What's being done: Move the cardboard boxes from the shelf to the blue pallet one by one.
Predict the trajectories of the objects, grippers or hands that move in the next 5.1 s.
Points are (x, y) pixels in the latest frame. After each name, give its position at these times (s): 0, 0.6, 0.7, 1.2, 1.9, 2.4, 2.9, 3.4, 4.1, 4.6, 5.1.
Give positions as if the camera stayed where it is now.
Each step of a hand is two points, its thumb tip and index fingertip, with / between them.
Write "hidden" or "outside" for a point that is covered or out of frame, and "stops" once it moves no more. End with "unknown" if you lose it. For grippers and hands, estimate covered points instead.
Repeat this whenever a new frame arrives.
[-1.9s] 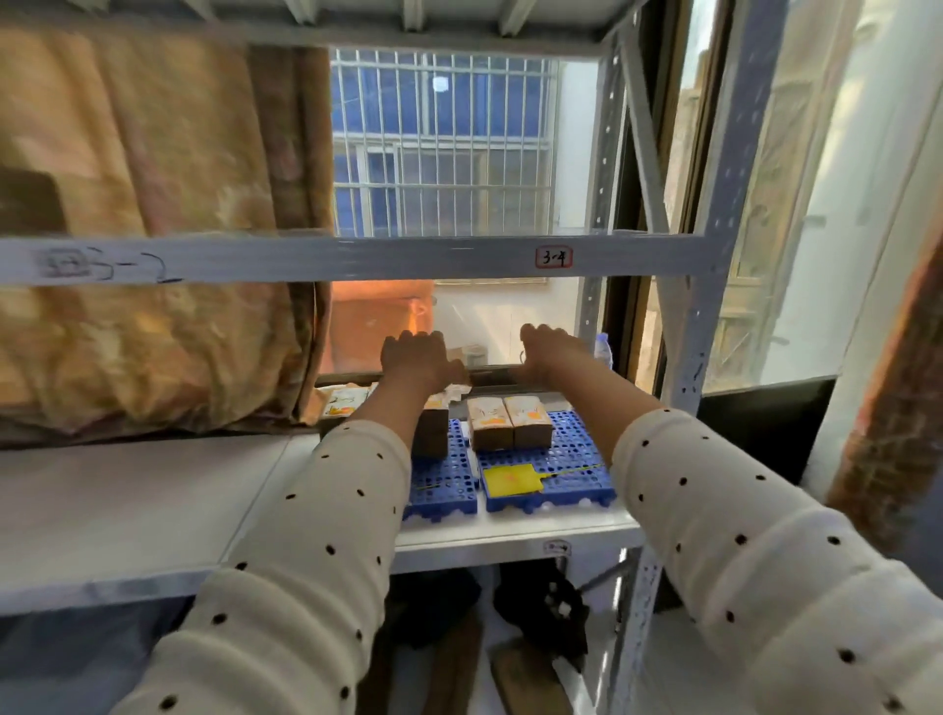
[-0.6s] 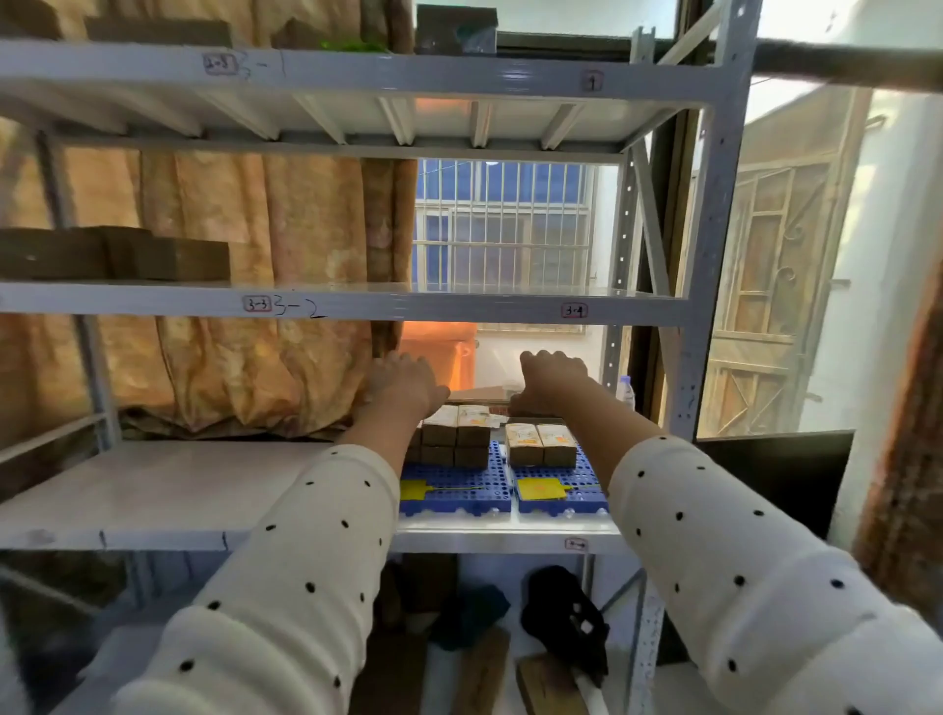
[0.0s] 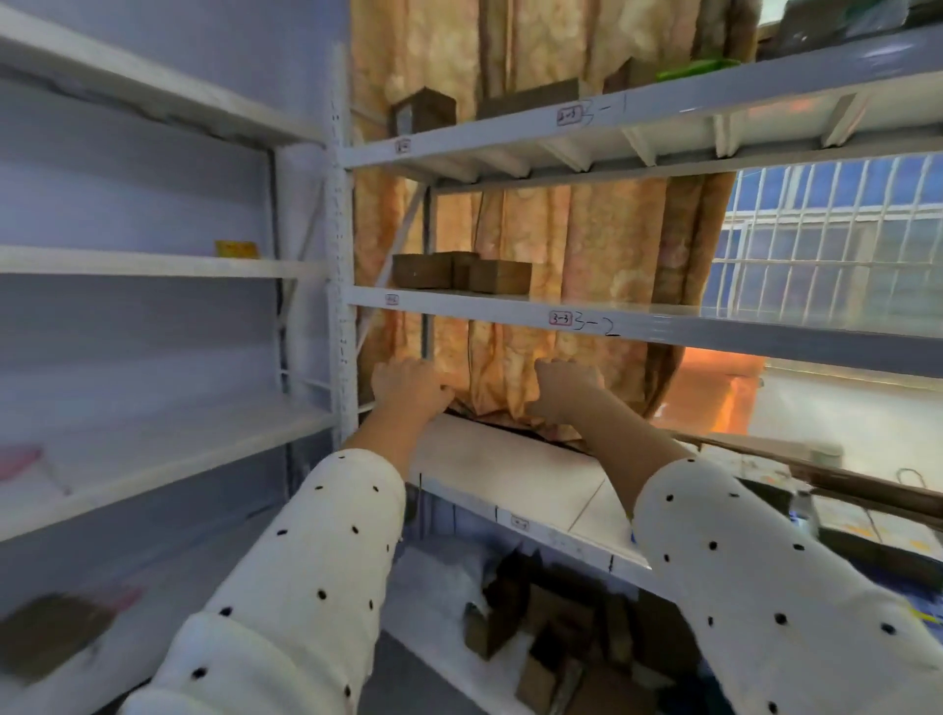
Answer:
plain cardboard box marked 3-2: (421, 271) (421, 271) (421, 271) (421, 271) (421, 271) (421, 271) (419, 272) (418, 269) (385, 241) (400, 301) (395, 398)
left hand: (454, 381)/(426, 377) (324, 362)/(304, 360) (318, 352)/(300, 354) (340, 306)/(326, 299) (355, 283)/(350, 279) (384, 262)/(378, 259) (391, 251)/(391, 256) (392, 246)/(390, 252) (354, 240)/(359, 241) (361, 285)/(373, 280) (375, 365)/(395, 365)
right hand: (524, 397)/(539, 369) (405, 365)/(424, 342) (401, 358)/(417, 336) (411, 307)/(424, 294) (406, 286)/(419, 276) (410, 261)/(428, 263) (421, 251)/(440, 267) (421, 254)/(430, 265) (382, 247)/(404, 234) (380, 316)/(406, 306) (359, 398)/(372, 400)

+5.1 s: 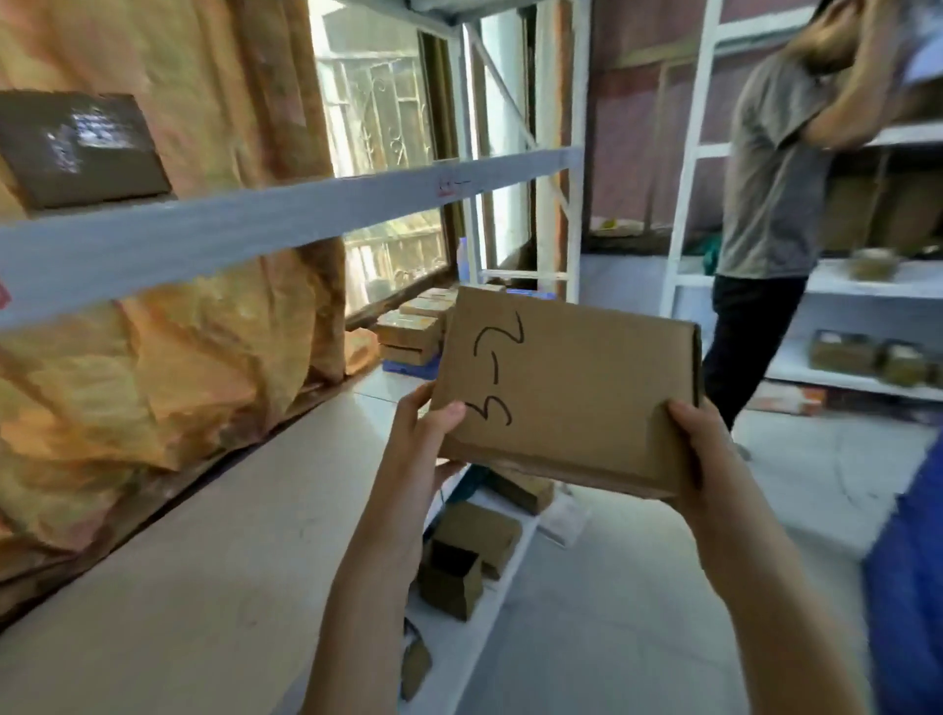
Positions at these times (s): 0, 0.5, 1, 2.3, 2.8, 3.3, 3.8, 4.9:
plain cardboard box marked 3-2: (567, 391) (736, 449) (762, 432) (686, 289) (609, 284) (559, 266) (527, 260) (505, 272)
left hand: (467, 405)/(458, 377) (654, 434)/(647, 418) (697, 407)/(695, 400) (656, 264)/(650, 271) (584, 265)/(583, 270) (538, 245)/(536, 254) (505, 238)/(502, 247) (481, 258)/(477, 264)
right hand: (660, 400)/(655, 381) (856, 463)/(864, 445) (870, 431)/(878, 423) (732, 272)/(735, 269) (643, 266)/(641, 275) (585, 256)/(583, 267) (544, 260)/(540, 272) (517, 268)/(527, 287)

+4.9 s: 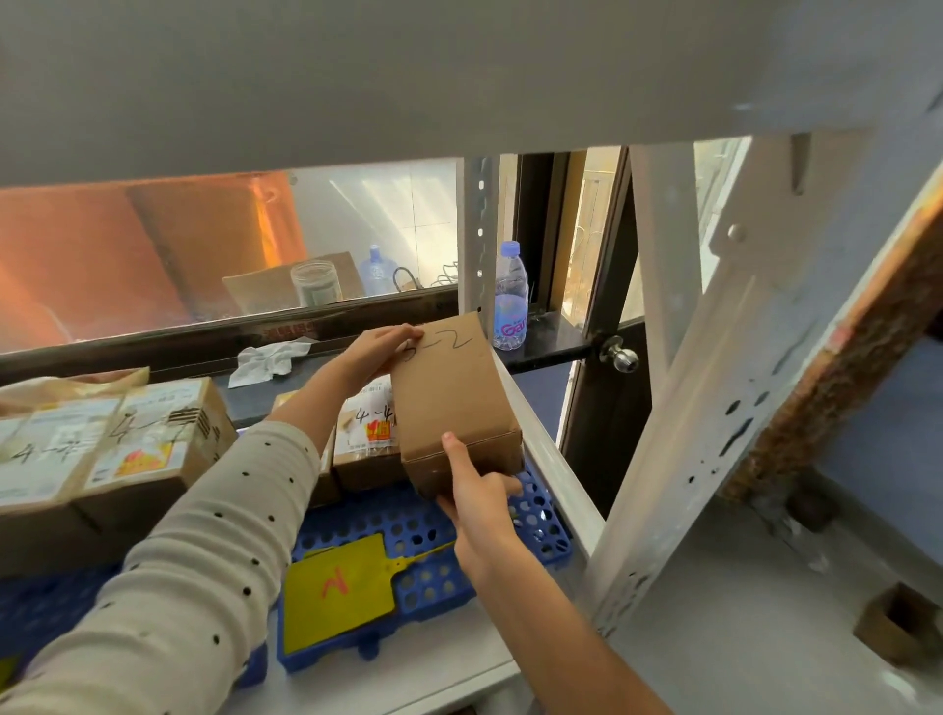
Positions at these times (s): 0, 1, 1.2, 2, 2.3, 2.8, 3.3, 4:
plain cardboard box marked 3-2: (455, 402) (454, 408) (455, 403) (472, 472) (472, 472) (472, 472) (472, 472) hidden
left hand: (424, 333)/(426, 340) (413, 325)/(411, 339) (392, 334)/(397, 334) (243, 464)/(229, 430) (257, 435)/(222, 386) (145, 679)/(114, 561) unknown
right hand: (444, 429)/(502, 468) (448, 450)/(454, 459) (397, 466)/(407, 450) (326, 471)/(342, 397) (366, 410)/(393, 329) (363, 681)/(424, 473) unknown

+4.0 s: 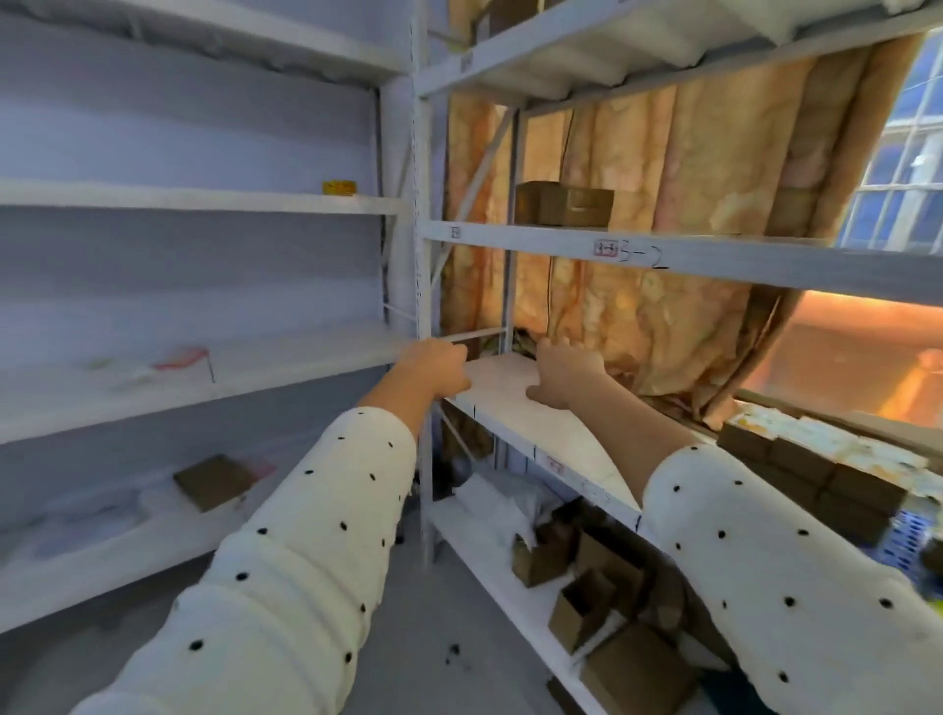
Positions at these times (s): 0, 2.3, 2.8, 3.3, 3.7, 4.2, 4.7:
cardboard box with white 4-4 label and yellow sticker: (539, 203) (539, 203) (542, 205) (544, 207) (535, 181) (522, 186) (522, 163)
left hand: (464, 379)/(456, 363) (484, 187)/(484, 191) unknown

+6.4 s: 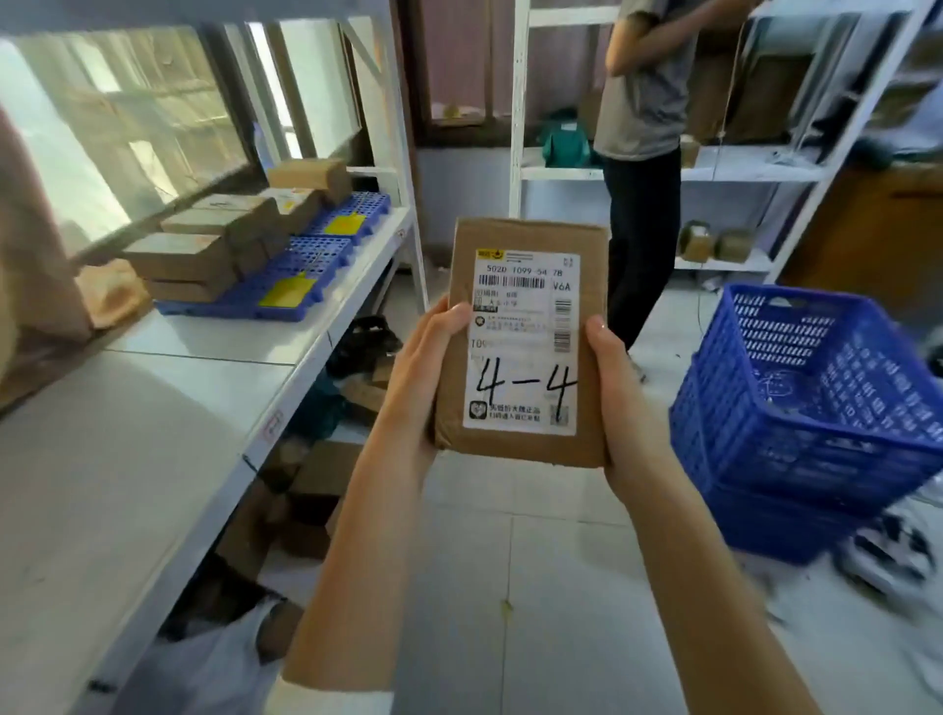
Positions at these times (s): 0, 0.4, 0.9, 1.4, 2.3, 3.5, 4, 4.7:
cardboard box with white 4-4 label and yellow sticker: (523, 342) (546, 365) (507, 268) (499, 224) (413, 156) (331, 133) (314, 121) (288, 156)
left hand: (483, 311)/(483, 303) (511, 337)/(516, 343) (481, 244)/(484, 257) (479, 204)/(483, 215) (394, 151)/(402, 151) (309, 137)/(308, 143) (280, 119)/(265, 148) (257, 161)/(249, 203)
right hand: (580, 318)/(550, 324) (589, 343)/(565, 347) (538, 245)/(519, 253) (523, 206)/(514, 217) (425, 147)/(418, 159) (343, 148)/(339, 162) (316, 119)/(314, 127) (290, 144)/(281, 154)

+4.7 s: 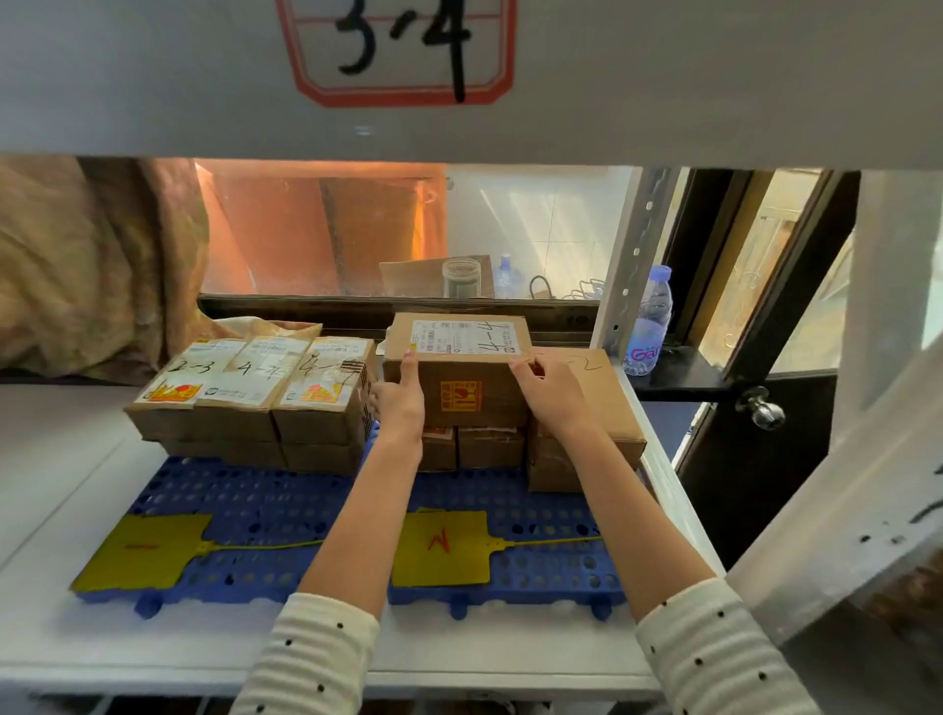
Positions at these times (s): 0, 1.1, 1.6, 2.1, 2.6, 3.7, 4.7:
cardboard box with white 4-4 label and yellow sticker: (458, 370) (453, 391) (453, 391) (453, 391) (453, 391) (453, 391) hidden
left hand: (407, 343)/(379, 380) (464, 301)/(445, 284) (370, 370)/(342, 302) unknown
right hand: (511, 351)/(512, 349) (478, 321)/(515, 274) (529, 415)/(593, 310) unknown

